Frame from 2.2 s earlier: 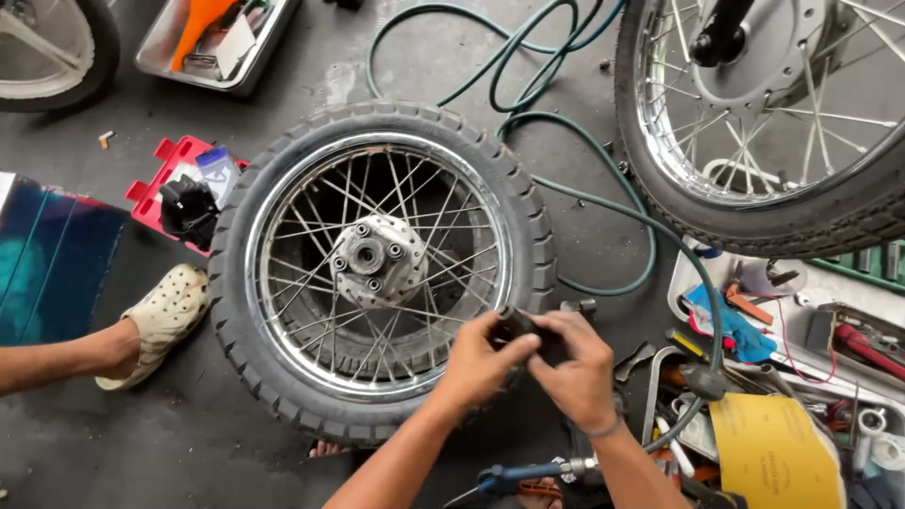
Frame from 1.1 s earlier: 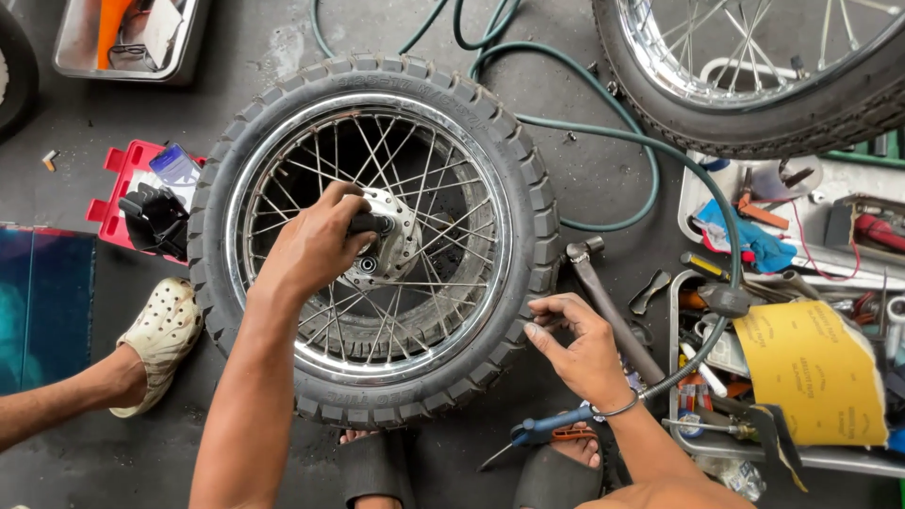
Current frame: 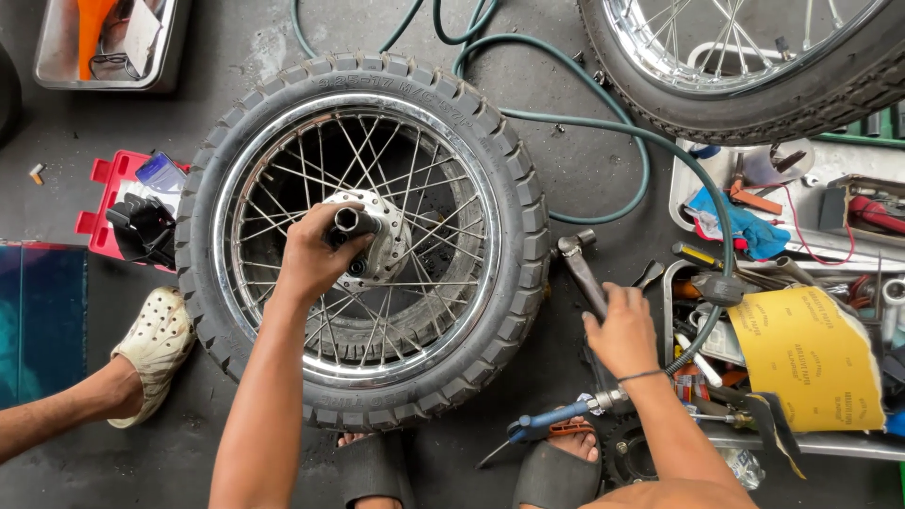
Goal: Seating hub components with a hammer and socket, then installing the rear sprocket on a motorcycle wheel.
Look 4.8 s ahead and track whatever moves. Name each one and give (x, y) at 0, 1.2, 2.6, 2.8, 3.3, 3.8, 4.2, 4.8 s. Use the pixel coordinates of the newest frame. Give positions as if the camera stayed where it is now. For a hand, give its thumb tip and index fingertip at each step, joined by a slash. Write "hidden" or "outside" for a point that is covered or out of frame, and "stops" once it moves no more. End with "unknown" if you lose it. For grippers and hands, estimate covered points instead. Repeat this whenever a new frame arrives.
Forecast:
ball-peen hammer: (594, 294) (384, 225) (362, 223) (372, 225) (349, 227) (368, 230) stops
dark deep socket: (351, 223) (340, 226) hidden hidden hidden (340, 245) (337, 240) (333, 232)
left hand: (371, 239)/(365, 208) (375, 231)/(355, 219) (367, 235)/(345, 224) (364, 233)/(345, 225) (354, 231)/(340, 227) (362, 236)/(341, 230) (361, 242)/(337, 237) (363, 244)/(339, 226)
right hand: (585, 318)/(606, 287) (397, 251)/(396, 215) (390, 243)/(383, 211) (395, 249)/(397, 221) (374, 249)/(382, 226) (391, 247)/(394, 226) (387, 253)/(393, 230) (379, 255)/(387, 227)

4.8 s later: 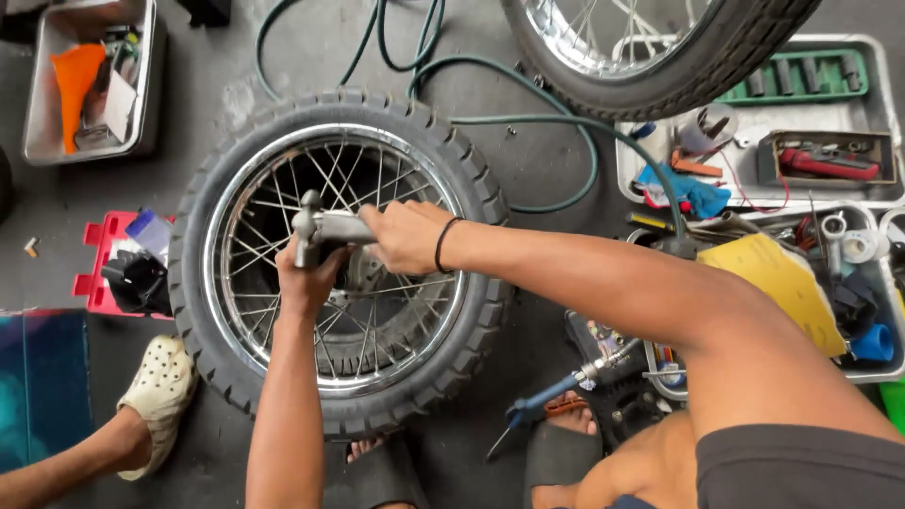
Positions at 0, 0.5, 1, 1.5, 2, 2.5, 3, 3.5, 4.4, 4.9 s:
ball-peen hammer: (353, 228) (413, 162) (405, 181) (392, 188) (369, 222) (361, 234) (390, 181) (371, 207) (336, 222) (385, 177)
left hand: (357, 246)/(332, 231) (349, 239)/(334, 226) (360, 240)/(346, 226) (359, 245)/(342, 220) (360, 241)/(341, 229) (356, 239)/(340, 234) (353, 241)/(337, 226) (360, 237)/(341, 220) (359, 233)/(344, 230) (370, 243)/(334, 198)
right hand: (373, 250)/(377, 224) (409, 180)/(421, 177) (403, 192)/(412, 183) (395, 211)/(402, 190) (385, 243)/(391, 222) (384, 258)/(386, 229) (393, 202)/(401, 182) (385, 231)/(388, 208) (362, 249)/(357, 217) (387, 204)/(401, 187)

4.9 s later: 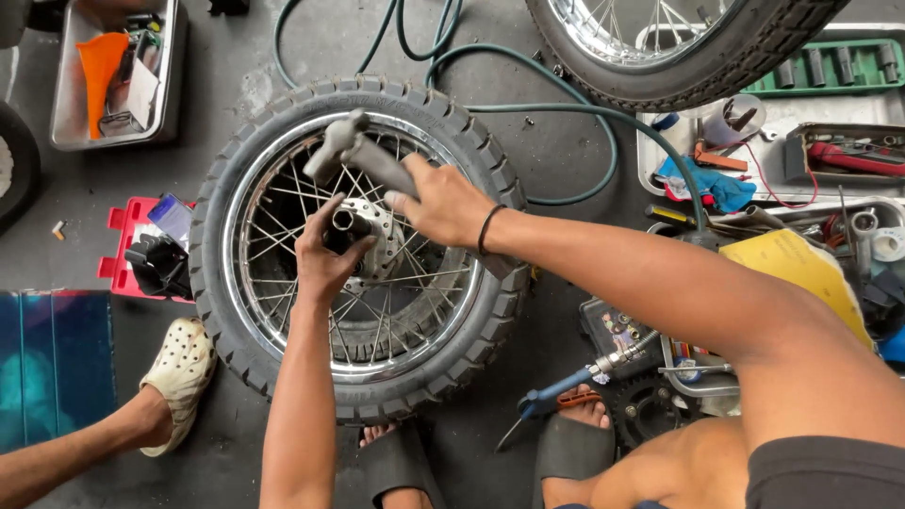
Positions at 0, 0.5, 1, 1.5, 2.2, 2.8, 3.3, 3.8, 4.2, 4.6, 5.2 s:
ball-peen hammer: (392, 171) (435, 161) (427, 172) (417, 178) (388, 199) (310, 186) (385, 187) (452, 158) (429, 176) (424, 180) (399, 195)
dark deep socket: (348, 225) (322, 215) (345, 226) (347, 224) (350, 226) (345, 224) (341, 222) (348, 221) (351, 222) stops
left hand: (377, 238)/(341, 193) (345, 224)/(327, 209) (367, 232)/(349, 215) (369, 233)/(351, 214) (370, 227)/(346, 207) (365, 227)/(356, 213) (367, 225)/(345, 208) (375, 225)/(357, 208) (372, 226)/(355, 208) (376, 225)/(357, 209) (379, 226)/(358, 212)
right hand: (393, 198)/(407, 181) (429, 176)/(445, 175) (420, 194)/(435, 186) (412, 198)/(426, 188) (401, 223)/(404, 198) (339, 221)/(325, 172) (399, 218)/(407, 197) (447, 174)/(464, 176) (425, 194)/(441, 189) (420, 200)/(434, 191) (409, 219)/(419, 201)

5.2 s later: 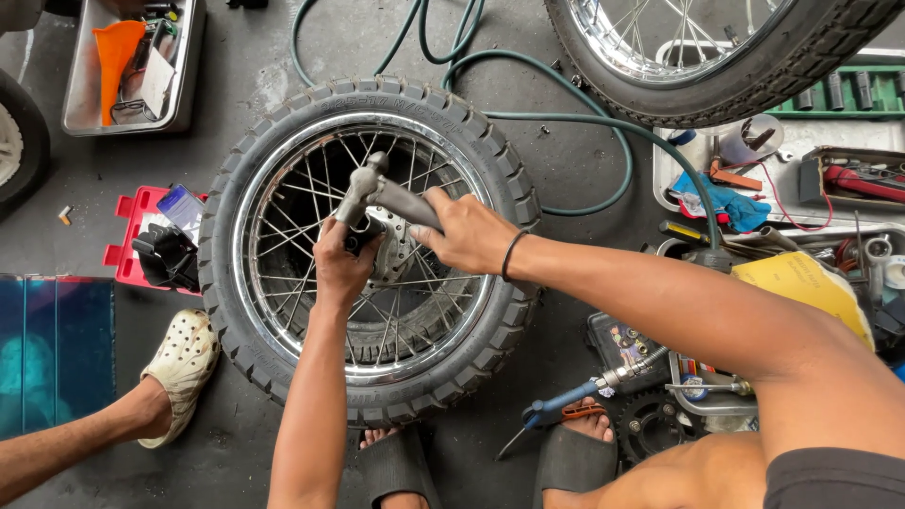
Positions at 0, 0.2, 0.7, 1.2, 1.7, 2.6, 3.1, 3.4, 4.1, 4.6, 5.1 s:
ball-peen hammer: (410, 206) (399, 226) (348, 205) (439, 143) (472, 150) (474, 165) (575, 221) (598, 272) (597, 304) stops
dark deep socket: (363, 228) (361, 231) (353, 241) (320, 218) (339, 218) (362, 200) (384, 159) (383, 173) (389, 172) stops
left hand: (387, 234)/(367, 219) (387, 234)/(367, 221) (372, 234)/(364, 227) (352, 224)/(334, 213) (368, 229)/(349, 210) (378, 221)/(363, 192) (380, 189)/(377, 173) (378, 197)/(383, 184) (376, 188)/(391, 184) stops
right hand: (419, 232)/(430, 214) (413, 251)/(424, 229) (369, 236)/(361, 187) (430, 164)/(451, 161) (469, 157)/(486, 164) (465, 188)/(485, 184) (554, 228)/(573, 222) (578, 271)/(589, 276) (583, 298)/(588, 305) (578, 294)/(582, 299) (578, 294)/(581, 293)

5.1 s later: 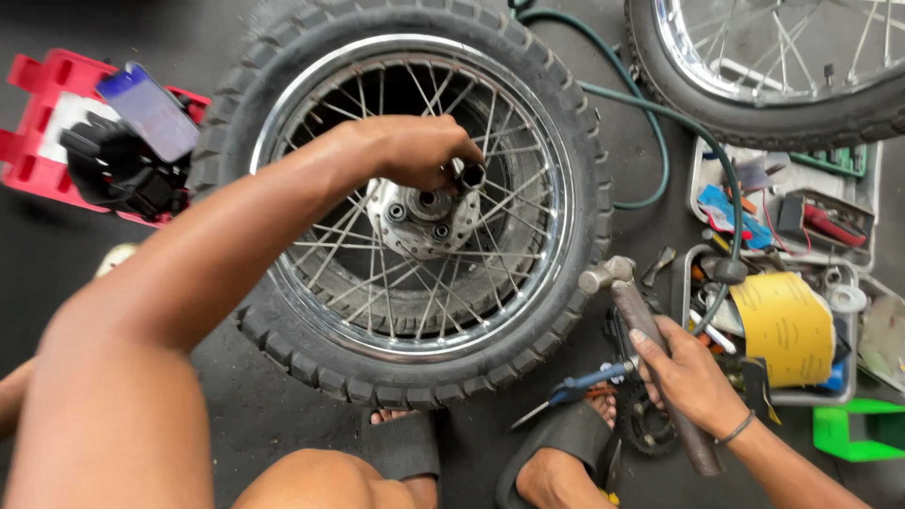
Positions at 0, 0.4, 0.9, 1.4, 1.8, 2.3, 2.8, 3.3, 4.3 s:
ball-peen hammer: (652, 348) (615, 305) (605, 278) (591, 237) (530, 215) (526, 216) (521, 219) (522, 214) (518, 208)
dark deep socket: (468, 175) (468, 210) (482, 219) (488, 211) (484, 214) (485, 217) (486, 214) (481, 215) (471, 225)
left hand: (442, 186)/(470, 185) (445, 220)/(477, 212) (470, 237)/(483, 227) (464, 222)/(494, 220) (461, 224)/(480, 224) (458, 229)/(479, 221) (460, 226)/(479, 221) (459, 230)/(476, 218) (481, 242)/(477, 211)
right hand: (640, 341)/(632, 336) (618, 327)/(621, 314) unknown

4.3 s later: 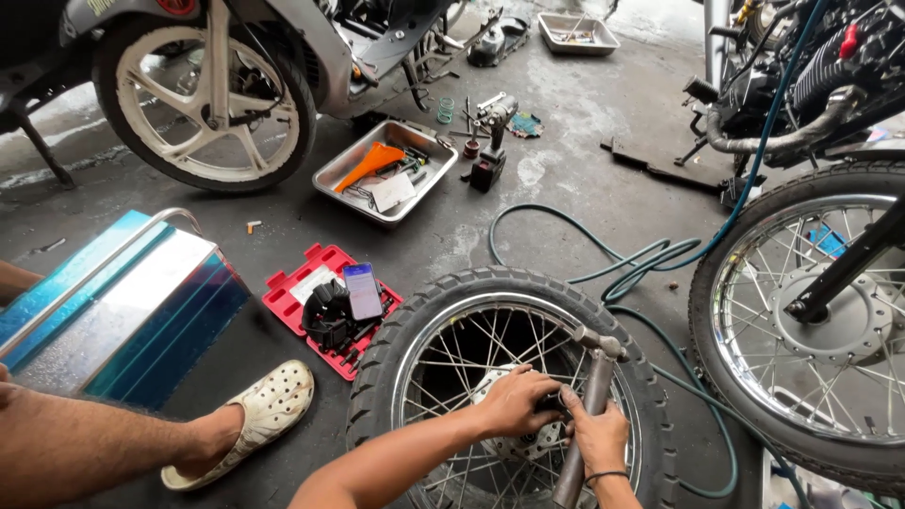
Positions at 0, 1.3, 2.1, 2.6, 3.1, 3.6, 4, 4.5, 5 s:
ball-peen hammer: (593, 400) hidden outside outside outside outside outside outside (590, 411)
dark deep socket: (552, 402) (545, 392) (551, 369) (551, 365) (555, 370) (556, 372) (544, 373) (538, 374) (526, 373)
left hand: (557, 418)/(559, 392) (548, 405)/(552, 387) (539, 381)/(554, 353) (547, 374)/(564, 353) (547, 374)/(567, 361) (551, 383)/(569, 365) (546, 393)/(556, 353) (545, 389)/(550, 365) (544, 390)/(549, 365)

